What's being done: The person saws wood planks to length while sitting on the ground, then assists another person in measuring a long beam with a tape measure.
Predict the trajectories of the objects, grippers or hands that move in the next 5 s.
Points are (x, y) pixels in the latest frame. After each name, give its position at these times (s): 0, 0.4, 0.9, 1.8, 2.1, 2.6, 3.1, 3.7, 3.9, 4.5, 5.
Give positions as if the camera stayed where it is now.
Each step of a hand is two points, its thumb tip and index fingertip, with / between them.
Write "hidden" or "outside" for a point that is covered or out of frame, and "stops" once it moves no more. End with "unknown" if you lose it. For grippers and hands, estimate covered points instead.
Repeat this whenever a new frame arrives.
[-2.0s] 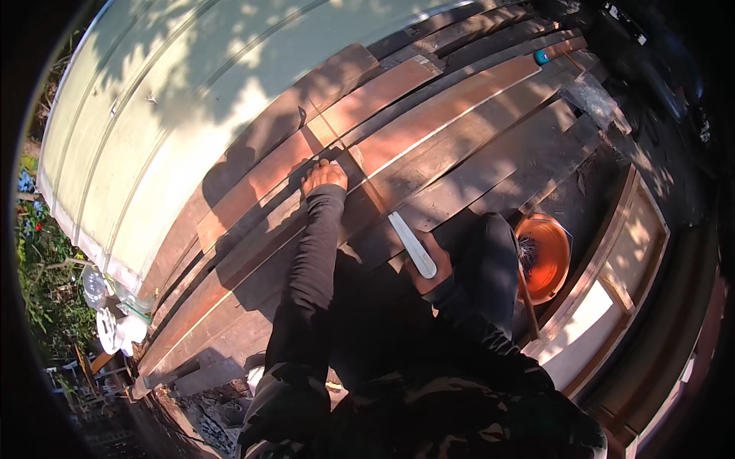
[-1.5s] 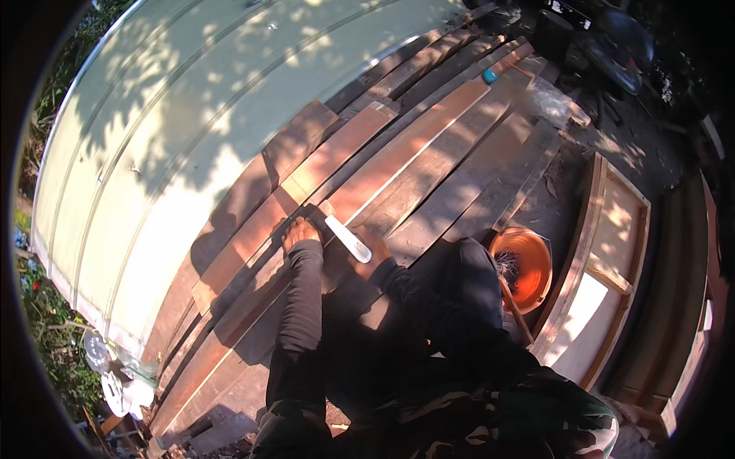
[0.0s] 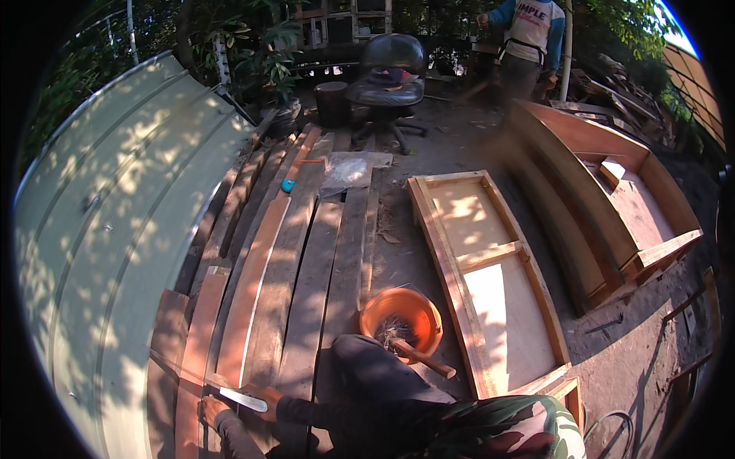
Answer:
hand saw with white handle: (214, 388) (214, 388) (213, 388) (215, 386) (214, 387) (214, 388) (214, 387) (214, 389) (222, 387) (275, 403) (299, 405)
right hand: (251, 408)/(239, 390) (254, 409)/(240, 389) (253, 408)/(239, 389) (255, 409)/(240, 389) (255, 409)/(240, 389) (254, 408)/(240, 390) (254, 409)/(240, 390) (257, 414)/(240, 391) (255, 407)/(246, 387) (337, 421)/(317, 404) (378, 420)/(358, 406)

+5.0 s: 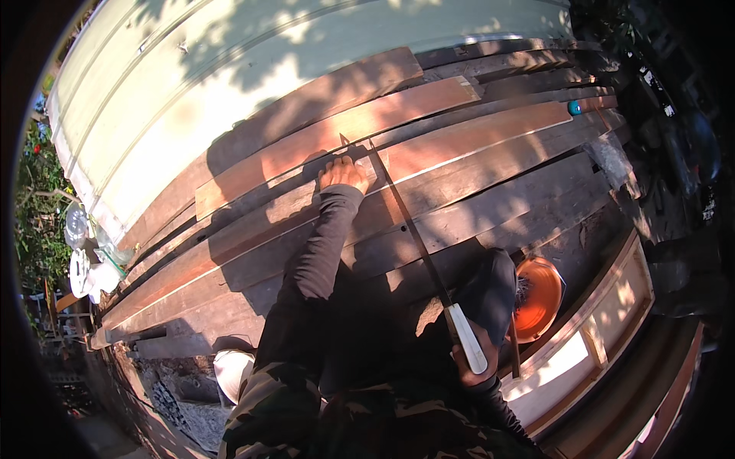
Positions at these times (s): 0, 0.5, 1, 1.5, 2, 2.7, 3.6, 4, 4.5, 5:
hand saw with white handle: (427, 262) (404, 195) (423, 269) (420, 254) (396, 197) (422, 257) (391, 171) (408, 258) (413, 256) (403, 226)
left hand: (356, 166)/(347, 164) (361, 165)/(352, 164) (355, 169)/(345, 169) (352, 166)/(343, 165) (353, 162)/(344, 161) (352, 169)/(344, 167) (353, 161)/(345, 160) (341, 163)/(333, 164) stops
right hand: (459, 348)/(466, 322) (427, 264)/(431, 242) (446, 350)/(456, 327) (449, 333)/(453, 309) (418, 269)/(423, 244) (451, 338)/(456, 313) (400, 227)/(411, 201) (425, 328)/(435, 300) (438, 331)/(443, 306) (428, 300)/(435, 277)

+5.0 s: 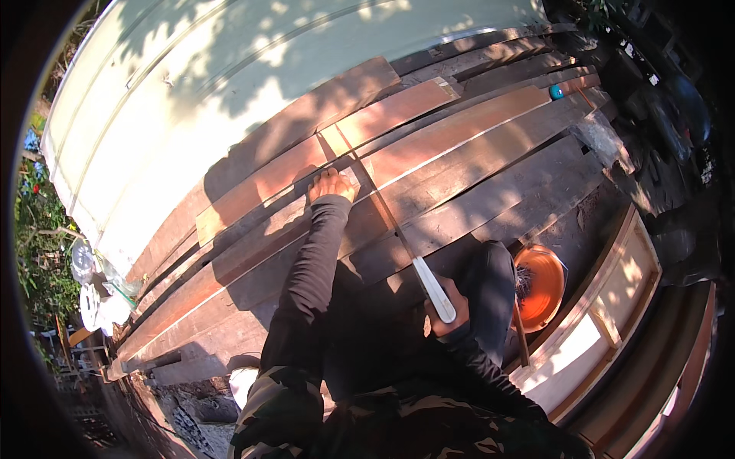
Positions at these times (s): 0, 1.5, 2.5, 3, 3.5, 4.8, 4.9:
hand saw with white handle: (399, 229) (394, 178) (422, 262) (426, 272) (412, 249) (420, 243) (423, 228)
long reddish wooden plank: (305, 209) (322, 207) (315, 214) (314, 214) (313, 215) (315, 207) (327, 201)
left hand: (341, 176)/(333, 175) (359, 176)/(352, 175) (352, 184)/(345, 183) (350, 183)/(342, 181) (349, 184)/(342, 183) (358, 176)/(350, 173) (374, 174)/(365, 170)
right hand: (430, 300)/(434, 276) (411, 229)/(415, 208) (456, 337)/(458, 316) (459, 351)/(464, 328) (441, 316)/(444, 294) (447, 308)/(452, 293) (434, 281)/(441, 266)

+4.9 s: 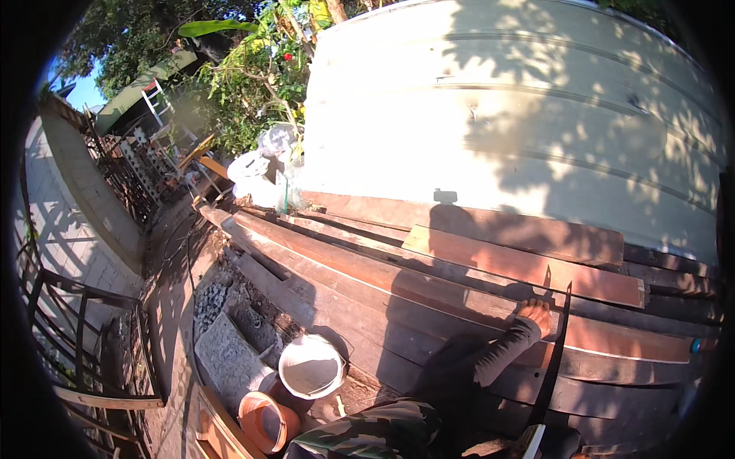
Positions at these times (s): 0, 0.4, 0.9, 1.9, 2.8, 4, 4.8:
hand saw with white handle: (550, 379) (548, 362) (548, 390) (533, 405) (561, 329) (562, 322) (527, 402)
left hand: (546, 316)/(542, 307) (543, 311)/(536, 302) (540, 310)/(529, 309) (529, 308)/(522, 305) (533, 310)/(528, 306) (534, 310)/(529, 307) (528, 314)/(523, 310)
right hand: (524, 420)/(535, 413) (530, 388)/(543, 378) outside/(541, 446) outside/(523, 456) (543, 372)/(558, 358) (540, 372)/(555, 359) (513, 426)/(528, 412)

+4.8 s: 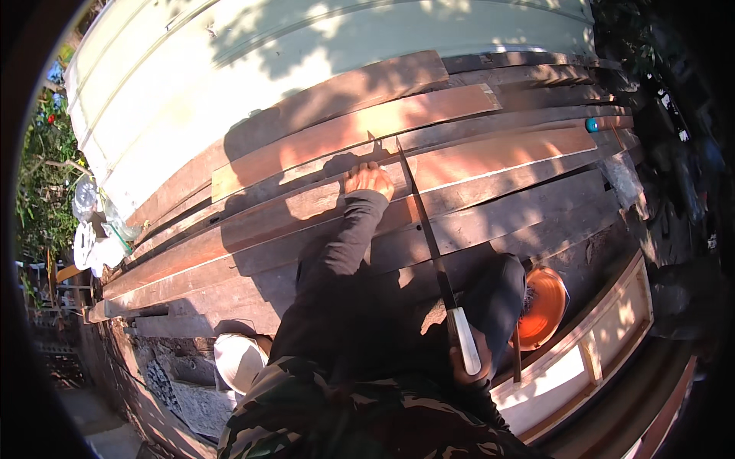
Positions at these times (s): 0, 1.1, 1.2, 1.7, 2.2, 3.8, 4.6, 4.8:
hand saw with white handle: (438, 262) (435, 252) (443, 267) (443, 262) (431, 236) (414, 183) (434, 271) (424, 178)
right hand: (440, 293)/(447, 272) (456, 331)/(464, 305) (462, 349)/(470, 325) (460, 338)/(466, 316) (449, 307)/(457, 281) (423, 250)/(436, 225) (453, 340)/(462, 314) (430, 241)/(441, 220)

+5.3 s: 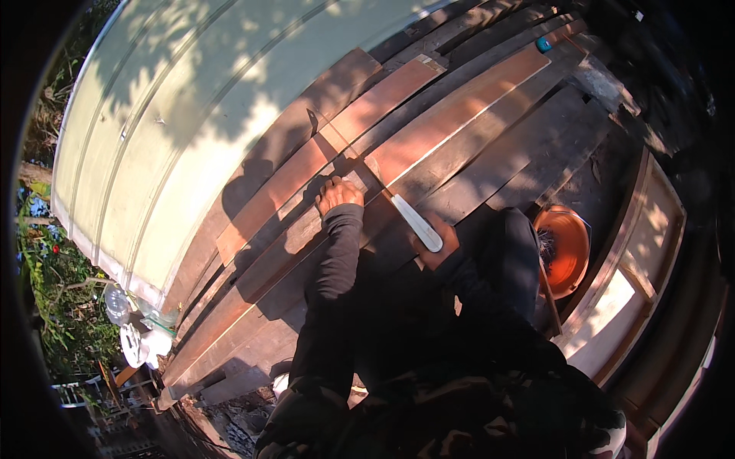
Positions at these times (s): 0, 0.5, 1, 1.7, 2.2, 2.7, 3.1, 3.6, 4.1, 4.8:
hand saw with white handle: (384, 188) (396, 208) (422, 243) (431, 242) (408, 217) (428, 243) (429, 242) (418, 234) (394, 212) (431, 253)
long reddish wooden plank: (317, 220) (316, 221) (317, 221) (324, 236) (326, 231) (324, 220) (321, 217) (321, 217) (317, 220) (322, 228)
left hand: (341, 183)/(334, 185) (343, 181)/(337, 184) (342, 182)/(336, 185) (356, 201)/(349, 199) (355, 195)/(348, 195) (347, 187)/(343, 188) (344, 182)/(339, 183) (346, 183)/(341, 184) (343, 182)/(338, 183) (345, 189)/(341, 189)
right hand: (419, 247)/(418, 223) (439, 268)/(437, 243) (474, 310)/(469, 282) (467, 320)/(478, 295) (443, 289)/(452, 257) (480, 318)/(481, 287) (471, 306)/(471, 277) (463, 298)/(459, 270) (437, 268)/(434, 239) (473, 322)/(470, 290)

